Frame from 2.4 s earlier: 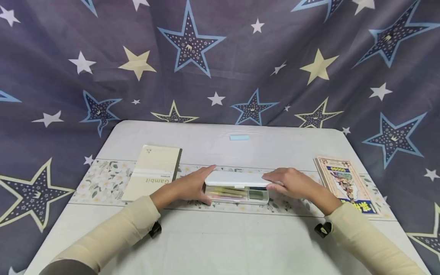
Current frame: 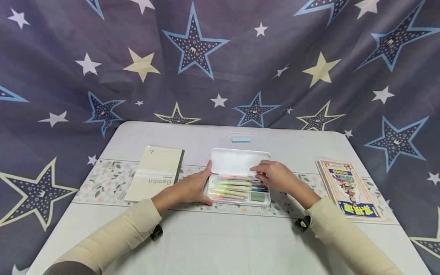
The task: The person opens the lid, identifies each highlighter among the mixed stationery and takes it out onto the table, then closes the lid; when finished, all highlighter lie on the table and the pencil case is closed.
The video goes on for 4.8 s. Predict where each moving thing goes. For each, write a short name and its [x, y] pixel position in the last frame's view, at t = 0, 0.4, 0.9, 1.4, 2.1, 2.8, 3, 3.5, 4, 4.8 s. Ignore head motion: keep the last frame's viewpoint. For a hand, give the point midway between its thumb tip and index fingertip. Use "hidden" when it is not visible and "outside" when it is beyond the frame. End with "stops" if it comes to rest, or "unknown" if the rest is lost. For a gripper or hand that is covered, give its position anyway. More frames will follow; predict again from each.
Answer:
orange highlighter: [236, 177] [236, 177] [235, 177] [236, 177] [246, 172] [274, 165] [284, 163] [298, 164] [298, 173] [298, 174]
right hand: [249, 173] [243, 177] [242, 179] [243, 178] [255, 173] [281, 167] [289, 166] [304, 167] [304, 174] [302, 174]

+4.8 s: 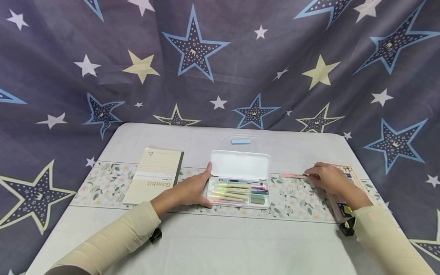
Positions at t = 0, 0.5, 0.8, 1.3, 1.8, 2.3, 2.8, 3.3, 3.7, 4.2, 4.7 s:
yellow highlighter: [234, 185] [234, 185] [234, 185] [234, 185] [234, 185] [234, 186] [235, 184] [243, 180] [258, 176] [279, 173] [293, 176]
right hand: [302, 176] [295, 167] [280, 168] [260, 174] [245, 182] [241, 185] [243, 183] [254, 179] [267, 175] [286, 174] [300, 178]

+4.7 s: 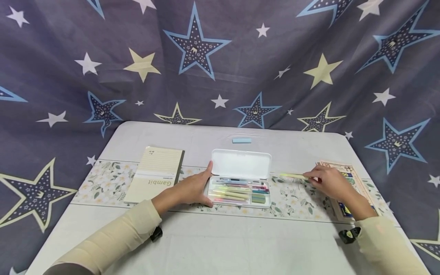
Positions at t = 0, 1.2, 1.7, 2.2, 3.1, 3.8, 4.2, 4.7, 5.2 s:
right hand: [301, 178] [307, 179] [300, 175] [277, 173] [248, 177] [237, 182] [237, 183] [239, 182] [244, 180]

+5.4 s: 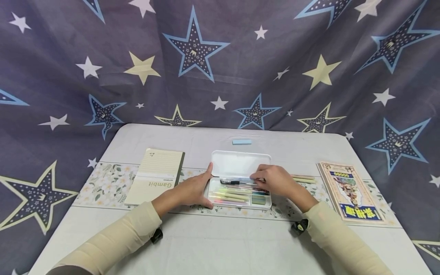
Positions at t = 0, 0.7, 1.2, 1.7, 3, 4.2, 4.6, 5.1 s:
blue highlighter: [241, 180] [259, 176] [277, 174] [293, 179] [299, 183] hidden [301, 184] [301, 184]
right hand: [248, 179] [266, 177] [283, 176] [299, 181] [306, 184] [270, 178] [252, 183] [241, 191]

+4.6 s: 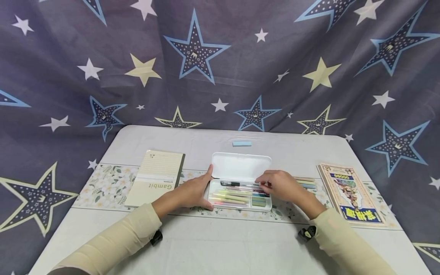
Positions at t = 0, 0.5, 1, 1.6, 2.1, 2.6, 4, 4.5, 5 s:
pale green highlighter: [234, 192] [234, 192] [234, 192] [241, 187] [256, 182] [276, 178] [296, 174] stops
right hand: [252, 184] [241, 192] [241, 193] [251, 187] [266, 182] [285, 179] [305, 176] stops

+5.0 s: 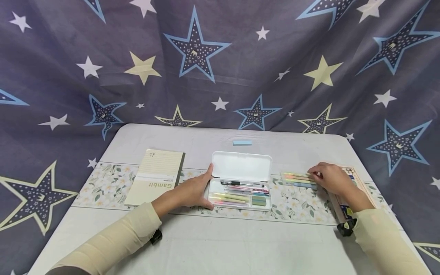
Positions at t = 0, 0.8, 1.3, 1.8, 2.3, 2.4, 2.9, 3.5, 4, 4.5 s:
yellow highlighter: [232, 196] [232, 196] [232, 196] [232, 196] [232, 196] [232, 196] [232, 196] [233, 194] [245, 187] [268, 178]
right hand: [304, 174] [280, 178] [266, 183] [250, 189] [239, 196] [239, 197] [238, 198] [243, 194] [256, 187] [277, 180]

